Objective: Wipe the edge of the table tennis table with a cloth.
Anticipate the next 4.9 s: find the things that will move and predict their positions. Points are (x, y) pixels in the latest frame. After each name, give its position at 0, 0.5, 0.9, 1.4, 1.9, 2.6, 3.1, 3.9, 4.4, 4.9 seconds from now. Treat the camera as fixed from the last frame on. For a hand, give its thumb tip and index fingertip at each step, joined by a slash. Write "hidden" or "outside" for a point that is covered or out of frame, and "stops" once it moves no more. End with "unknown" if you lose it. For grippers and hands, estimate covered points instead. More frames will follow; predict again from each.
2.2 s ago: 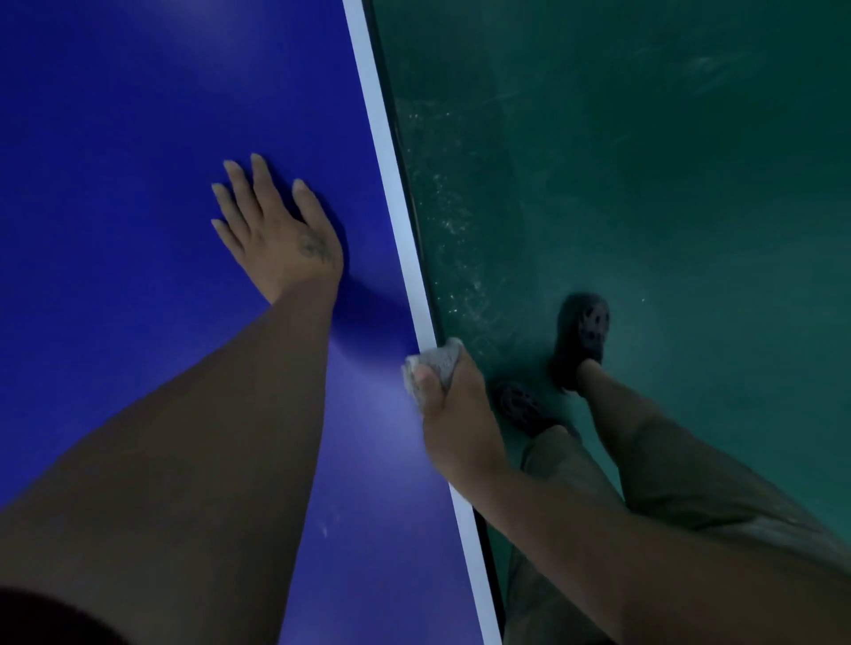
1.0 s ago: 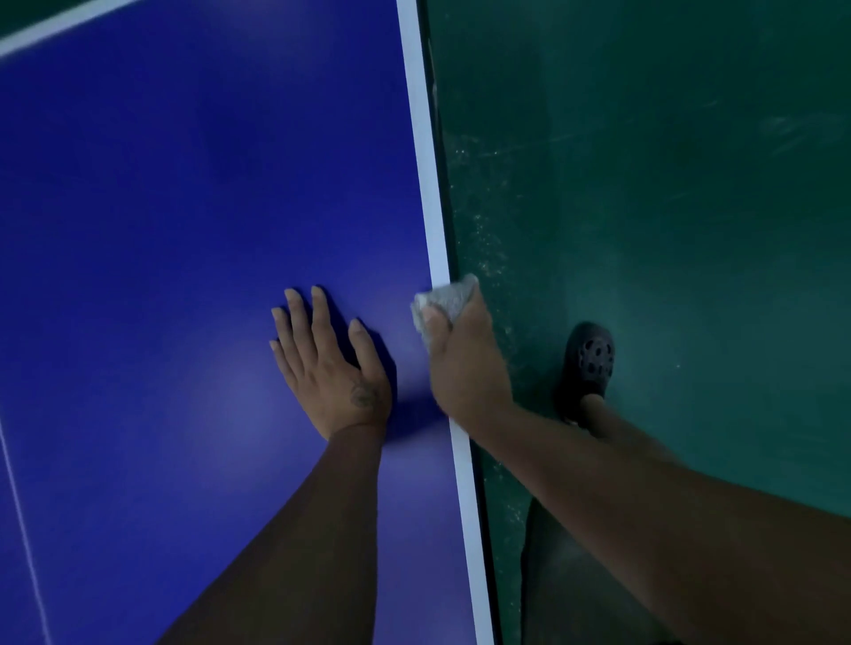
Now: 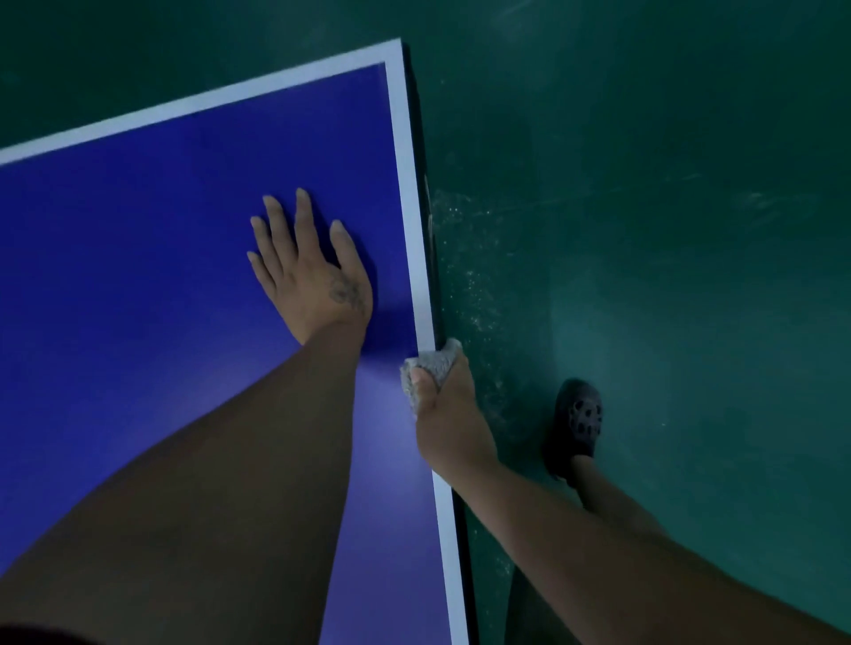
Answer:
small grey cloth: (431, 368) (414, 210) (416, 215) (416, 209) (400, 80) (361, 66) (309, 93) (252, 107) (137, 140) (102, 149)
left hand: (329, 224)/(290, 194) (330, 224)/(291, 193) (330, 223)/(291, 192) (329, 230)/(291, 196) (312, 230)/(272, 203) (176, 163)/(143, 200) (182, 172)/(144, 203) (183, 177)/(144, 202) (187, 180)/(154, 210) (37, 211)/(28, 245)
right hand: (418, 364)/(457, 339) (397, 198)/(429, 205) (397, 203)/(424, 215) (395, 202)/(435, 183) (387, 67)/(420, 54) (342, 59)/(363, 76) (301, 92)/(299, 86) (231, 105)/(248, 105) (113, 140)/(144, 141) (78, 155)/(117, 155)

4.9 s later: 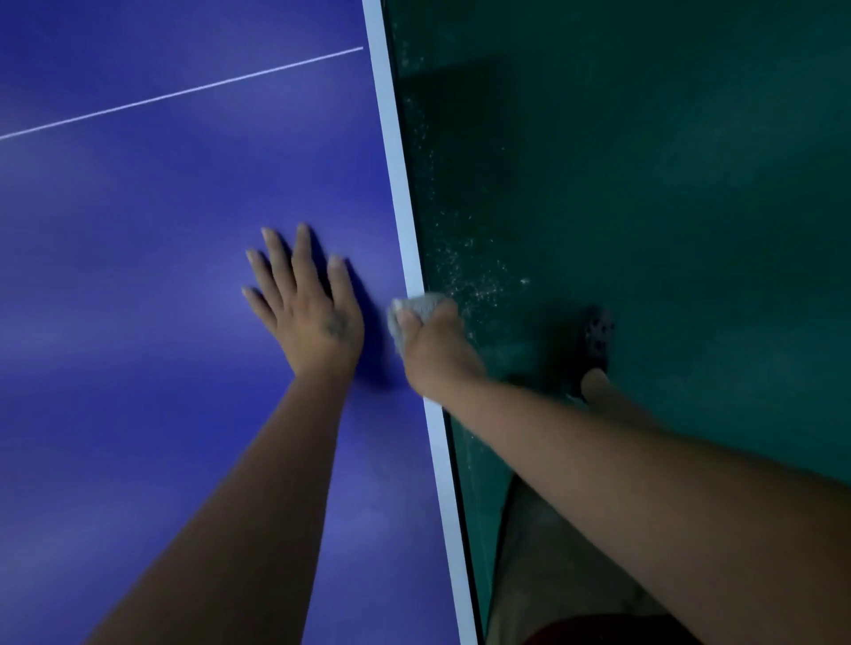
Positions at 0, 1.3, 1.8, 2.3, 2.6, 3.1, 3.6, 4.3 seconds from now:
small grey cloth: (416, 314) (370, 3) (400, 181) (376, 22) (397, 143) outside outside outside
left hand: (327, 264)/(294, 233) (306, 81)/(260, 57) (304, 83)/(259, 56) (303, 84)/(260, 55) (303, 83)/(261, 54) (304, 88)/(261, 60) outside outside
right hand: (401, 300)/(417, 317) outside/(390, 28) (386, 165)/(421, 161) outside/(387, 32) (384, 125)/(417, 122) outside outside outside

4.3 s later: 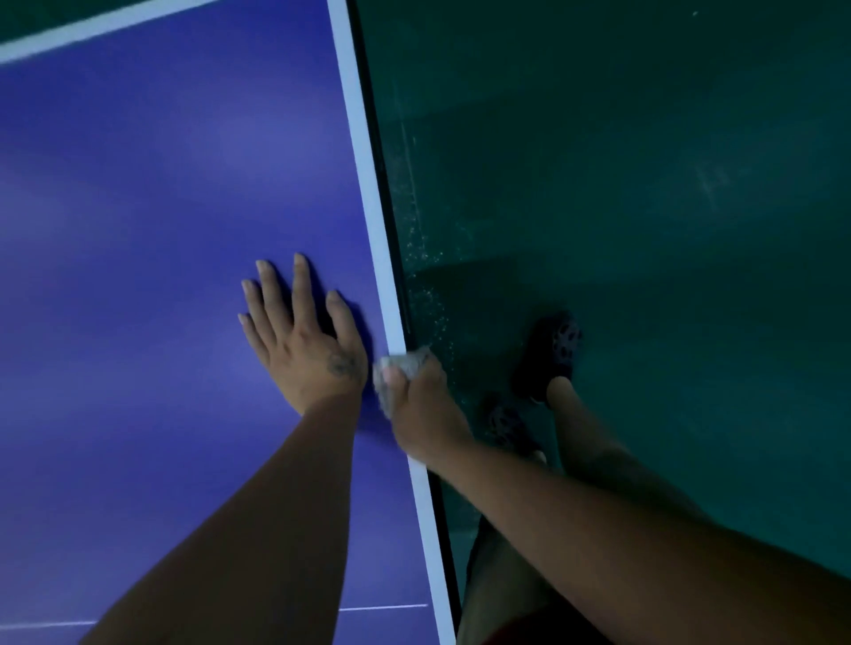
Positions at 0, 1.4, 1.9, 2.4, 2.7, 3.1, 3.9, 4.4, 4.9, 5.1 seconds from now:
small grey cloth: (400, 372) (389, 302) (376, 229) outside (355, 109) outside outside (218, 18) (210, 25) (189, 27)
left hand: (325, 297)/(287, 263) (261, 124)/(201, 100) (254, 74)/(194, 69) (251, 82)/(195, 74) (250, 82)/(195, 70) (246, 93)/(192, 74) (162, 94)/(128, 138) stops
right hand: (385, 366)/(392, 372) (373, 296)/(410, 265) (362, 206)/(398, 210) outside/(341, 11) (335, 71)/(376, 99) outside outside (190, 10)/(206, 23) (178, 15)/(201, 29) (159, 21)/(181, 27)

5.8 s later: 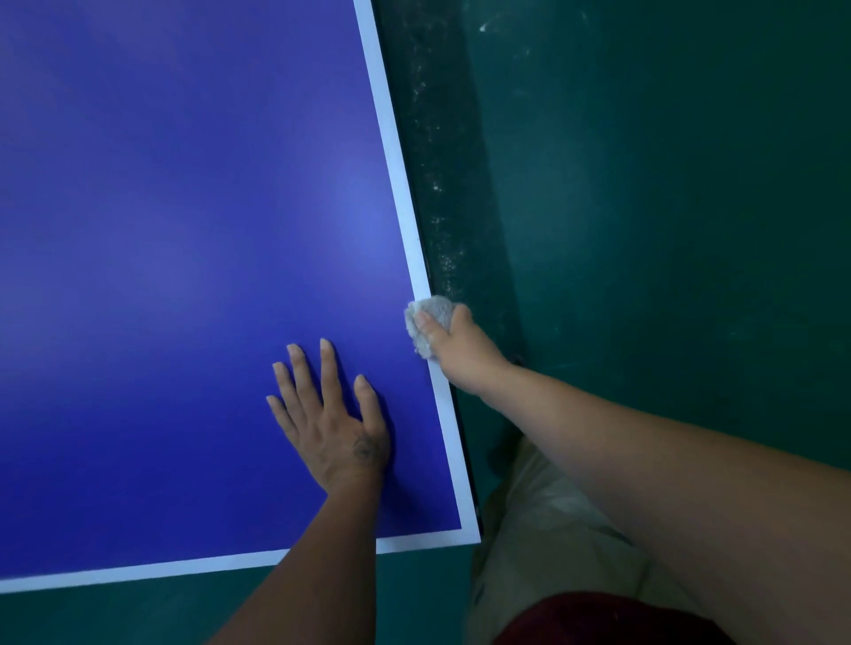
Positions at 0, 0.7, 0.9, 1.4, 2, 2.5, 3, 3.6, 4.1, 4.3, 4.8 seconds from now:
small grey cloth: (431, 321) (418, 277) (427, 327) (398, 181) (393, 169) (380, 94) outside outside outside outside outside
left hand: (353, 381)/(315, 347) (345, 366)/(309, 334) (319, 212)/(287, 190) (304, 48)/(257, 30) (301, 53)/(258, 35) (301, 55)/(257, 35) (300, 62)/(258, 38) outside outside outside outside
right hand: (416, 308)/(436, 317) (399, 264)/(420, 272) (410, 314)/(434, 304) (379, 153)/(400, 178) (379, 146)/(414, 148) (357, 66)/(400, 72) outside/(360, 2) outside outside outside outside

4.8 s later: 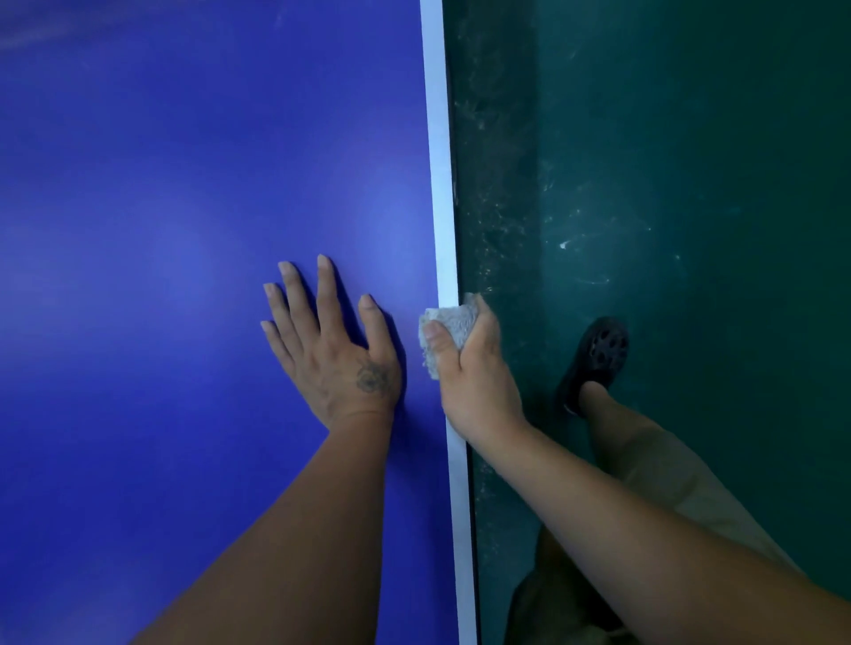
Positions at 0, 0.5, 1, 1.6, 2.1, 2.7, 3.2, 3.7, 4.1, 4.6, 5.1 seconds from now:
small grey cloth: (448, 332) (442, 187) (437, 175) (438, 38) (254, 5) (444, 41) (459, 80) outside outside outside outside
left hand: (356, 302)/(311, 264) (356, 303)/(313, 265) (341, 273)/(288, 245) (304, 137)/(237, 141) (309, 153)/(238, 140) (306, 133)/(240, 143) (302, 131)/(237, 143) (303, 142)/(242, 148) (308, 133)/(245, 136) outside outside
right hand: (433, 318)/(475, 290) (422, 167)/(454, 174) (417, 150)/(458, 167) (421, 13)/(445, 35) outside (468, 53)/outside (459, 96)/(451, 49) outside outside outside outside

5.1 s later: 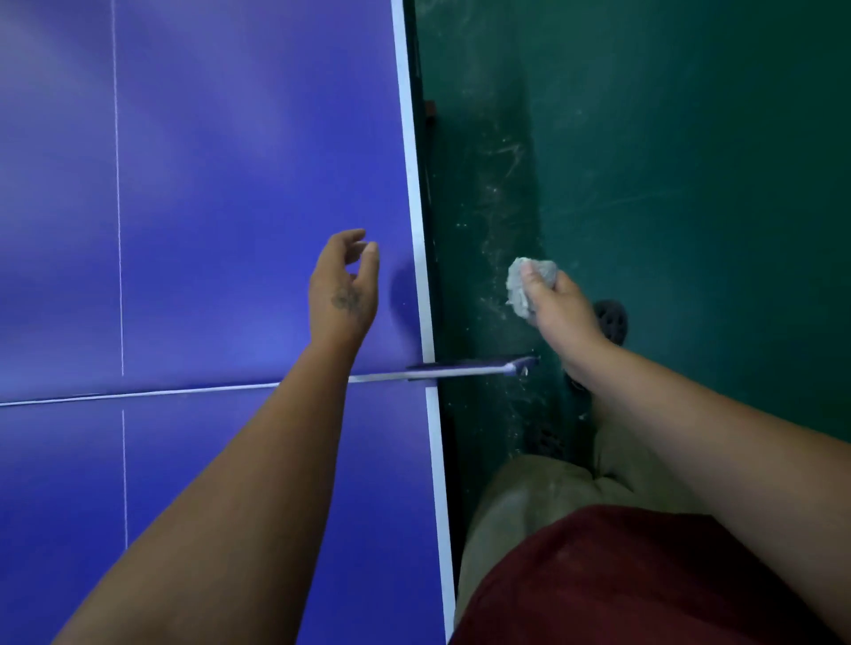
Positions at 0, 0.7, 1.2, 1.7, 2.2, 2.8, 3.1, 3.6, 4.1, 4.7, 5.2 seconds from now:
small grey cloth: (529, 286) (433, 285) (419, 209) (427, 264) (412, 161) (416, 198) (416, 194) (405, 63) (409, 97) outside (405, 34)
left hand: (367, 247)/(362, 236) (366, 220)/(338, 208) (365, 223)/(338, 209) (362, 222)/(338, 207) (362, 223)/(340, 210) (359, 54)/(325, 49) (353, 38)/(321, 36) (349, 42)/(320, 42) stops
right hand: (524, 264)/(514, 290) (424, 265)/(439, 277) (409, 199)/(421, 218) (413, 249)/(443, 251) (403, 143)/(431, 164) (404, 183)/(437, 186) (409, 181)/(438, 181) (397, 43)/(422, 68) (394, 82)/(426, 90) outside (392, 13)/(421, 31)

